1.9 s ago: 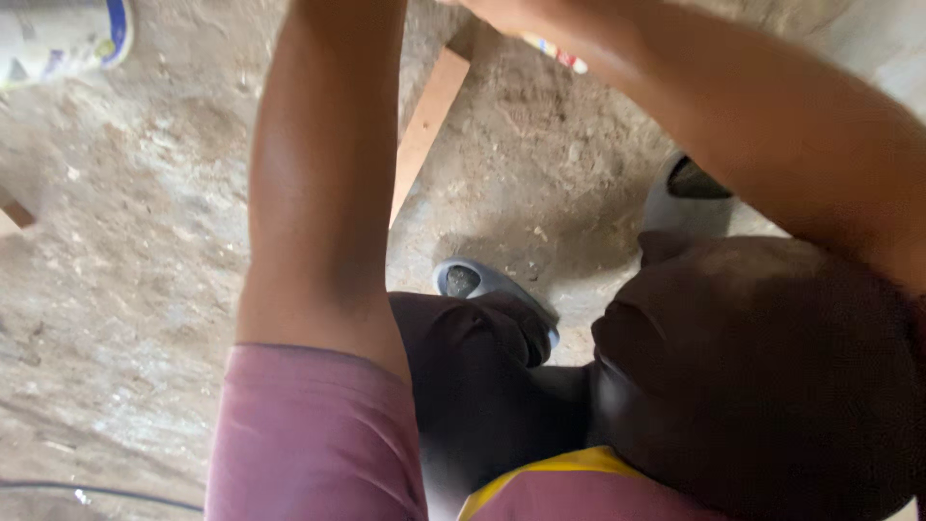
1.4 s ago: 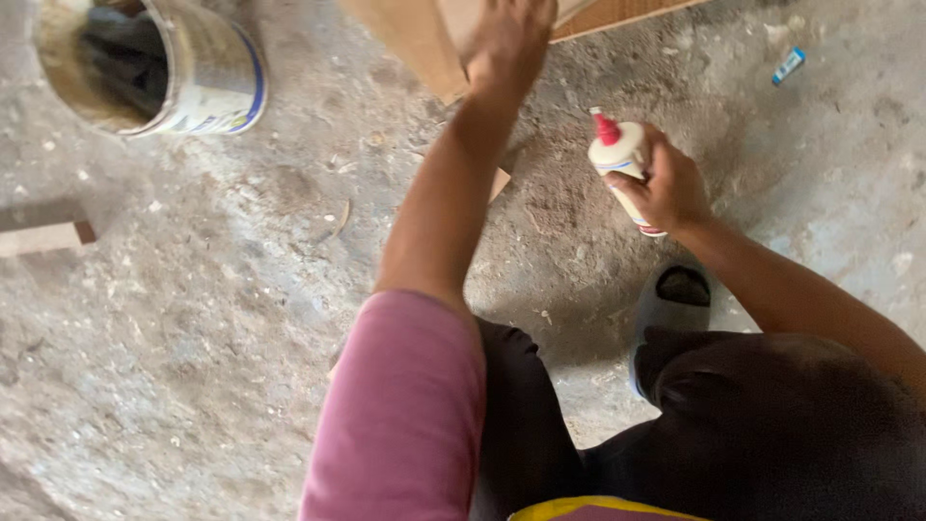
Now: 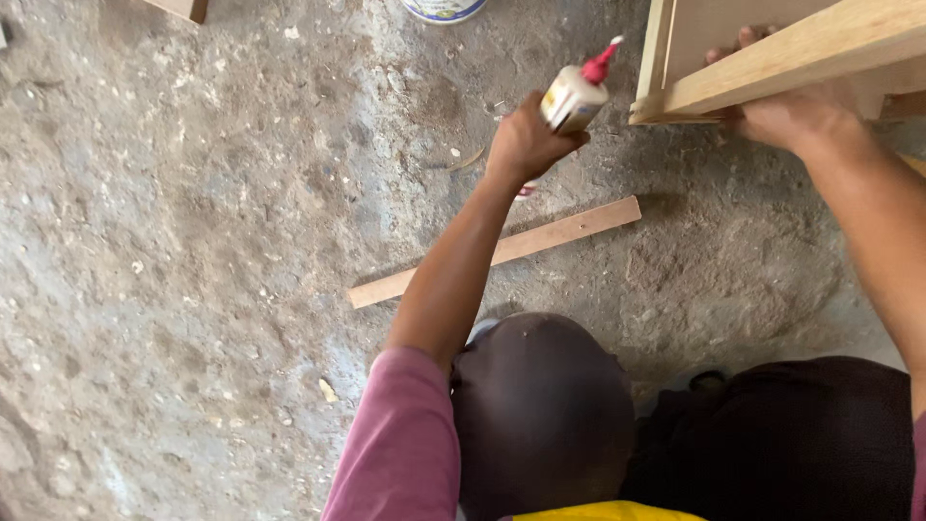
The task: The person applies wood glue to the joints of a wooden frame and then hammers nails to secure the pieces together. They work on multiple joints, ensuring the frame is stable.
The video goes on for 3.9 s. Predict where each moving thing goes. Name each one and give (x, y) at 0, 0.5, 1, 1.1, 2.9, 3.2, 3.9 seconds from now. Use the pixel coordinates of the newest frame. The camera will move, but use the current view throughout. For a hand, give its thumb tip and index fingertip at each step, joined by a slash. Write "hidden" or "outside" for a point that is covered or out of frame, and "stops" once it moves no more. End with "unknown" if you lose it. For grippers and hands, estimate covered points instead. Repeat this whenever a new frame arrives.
white glue bottle with red nozzle: (567, 109) (571, 63) (575, 15) (572, 24) hidden hidden hidden
thin plywood shelf panel: (723, 29) (740, 39) outside outside outside outside outside
right hand: (708, 96)/(723, 51) (740, 113)/(752, 53) (756, 112)/(760, 38) (746, 111)/(749, 43) (779, 116)/(754, 66) (762, 118)/(744, 65) (787, 99)/(798, 38)

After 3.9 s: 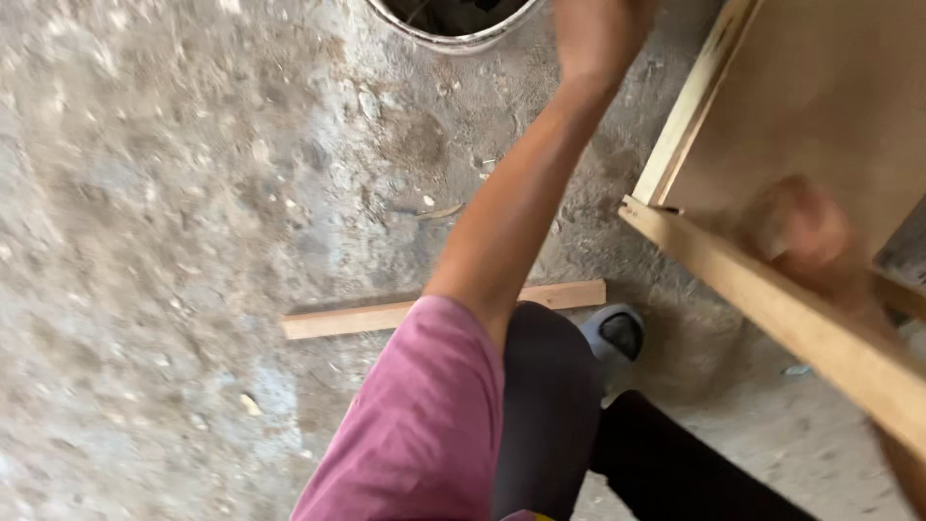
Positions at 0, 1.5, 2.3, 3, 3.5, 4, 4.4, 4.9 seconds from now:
white glue bottle with red nozzle: hidden (552, 44) (552, 44) (552, 44) (552, 44) (552, 44) (586, 52) outside
thin plywood shelf panel: (810, 116) (747, 137) (731, 133) (723, 128) (767, 102) outside stops
left hand: outside/(639, 4) (628, 134)/(632, 79) (632, 122)/(633, 76) (604, 100)/(593, 94) (561, 182)/(554, 184) (574, 133)/(526, 59) (672, 66)/outside outside
right hand: (763, 227)/(793, 179) (877, 223)/(831, 209) (867, 234)/(833, 208) (778, 238)/(853, 211) (783, 224)/(797, 211) outside outside/(670, 496) outside

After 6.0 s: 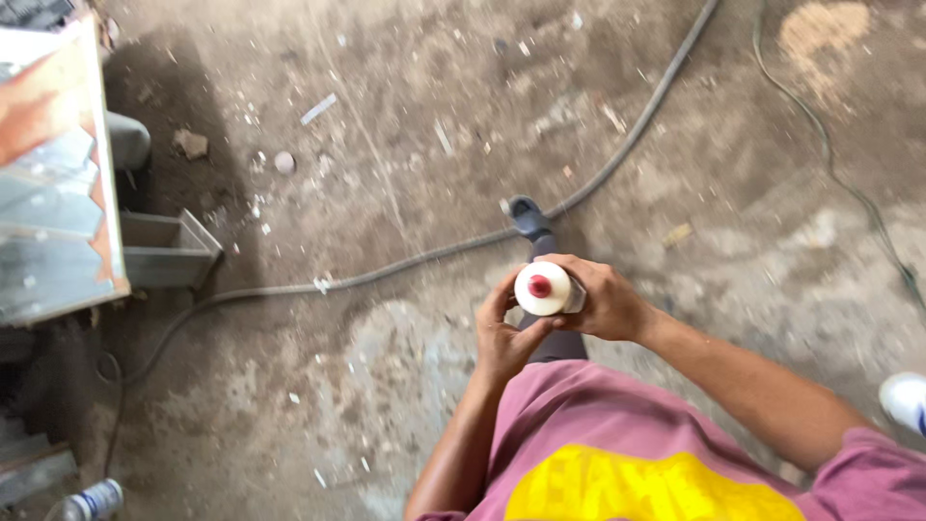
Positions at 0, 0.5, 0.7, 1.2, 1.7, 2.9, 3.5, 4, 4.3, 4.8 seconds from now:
white glue bottle with red nozzle: (544, 289) outside outside outside outside hidden outside hidden hidden hidden
left hand: (563, 318)/(526, 267) outside outside outside outside outside outside outside outside outside
right hand: (546, 328)/(545, 262) outside outside outside outside unknown

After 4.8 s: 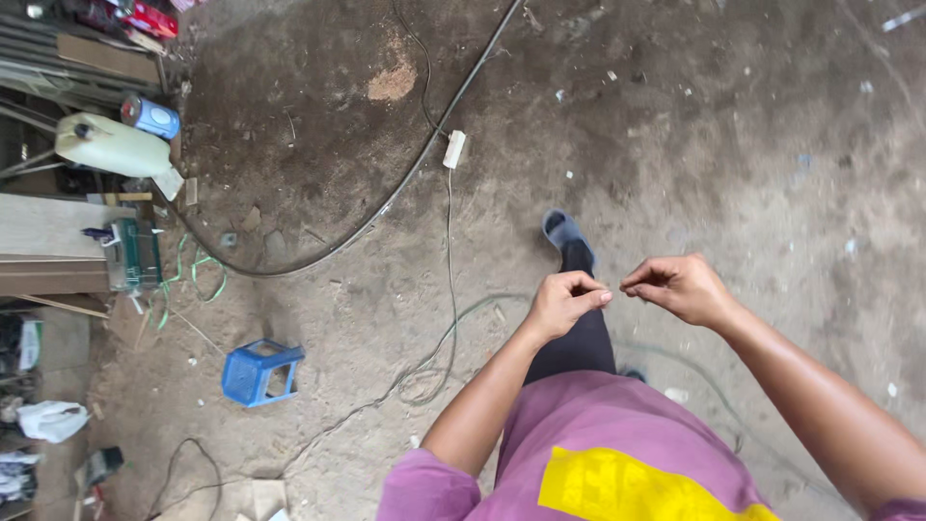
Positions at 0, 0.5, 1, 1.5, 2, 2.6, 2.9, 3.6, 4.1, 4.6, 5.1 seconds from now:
left hand: (607, 295)/(604, 298) (586, 26)/(575, 36) outside outside outside outside outside outside outside outside outside
right hand: (633, 290)/(628, 285) (620, 42)/(617, 37) outside outside outside outside outside outside outside outside outside

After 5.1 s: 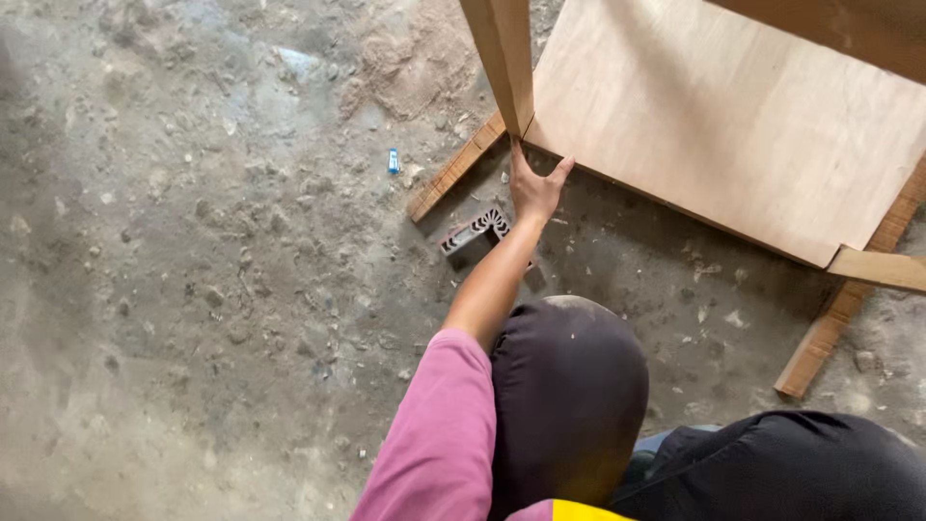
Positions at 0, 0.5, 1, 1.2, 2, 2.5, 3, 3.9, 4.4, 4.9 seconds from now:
claw hammer with yellow handle: outside (925, 332) (859, 386) (862, 385) outside (816, 430) (827, 426) outside outside outside
left hand: (574, 161)/(515, 137) (483, 103)/(513, 91) (495, 102)/(510, 92) (501, 103)/(512, 108) unknown
right hand: (853, 408)/(841, 418) (892, 417)/(875, 430) (819, 387)/(814, 408) (785, 382)/(786, 386) (780, 327)/(769, 325) (696, 384)/(688, 374) (699, 386)/(694, 379) (797, 397)/(842, 371) (816, 367)/(866, 340) (810, 371)/(855, 344)

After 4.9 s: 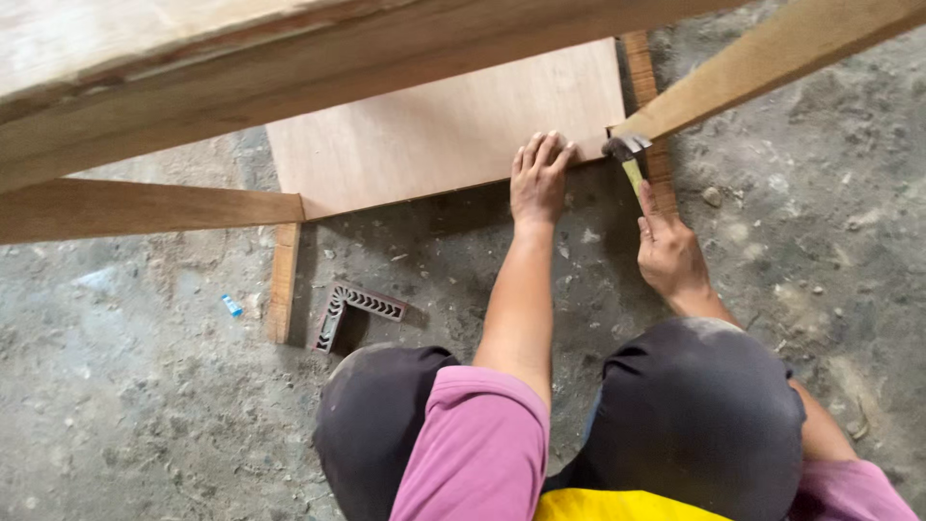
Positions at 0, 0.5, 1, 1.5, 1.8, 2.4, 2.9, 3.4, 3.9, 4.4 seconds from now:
claw hammer with yellow handle: (637, 178) (622, 176) (680, 192) (644, 199) (626, 205) (641, 170) (621, 175) (659, 227) (684, 236) (666, 237)
left hand: (571, 175)/(573, 137) (560, 190)/(566, 144) (613, 145)/(611, 141) (603, 146)/(606, 143) (569, 207)/(577, 152) (541, 199)/(566, 153) (532, 192)/(560, 145) (581, 139)/(585, 118) (585, 147)/(577, 141) (628, 272)/(619, 263)
right hand: (641, 221)/(645, 178) (630, 210)/(632, 166) (686, 240)/(693, 192) (649, 241)/(664, 194) (630, 253)/(640, 216) (645, 218)/(657, 184) (622, 212)/(635, 174) (654, 253)/(671, 213) (643, 259)/(652, 239) (631, 265)/(632, 267)

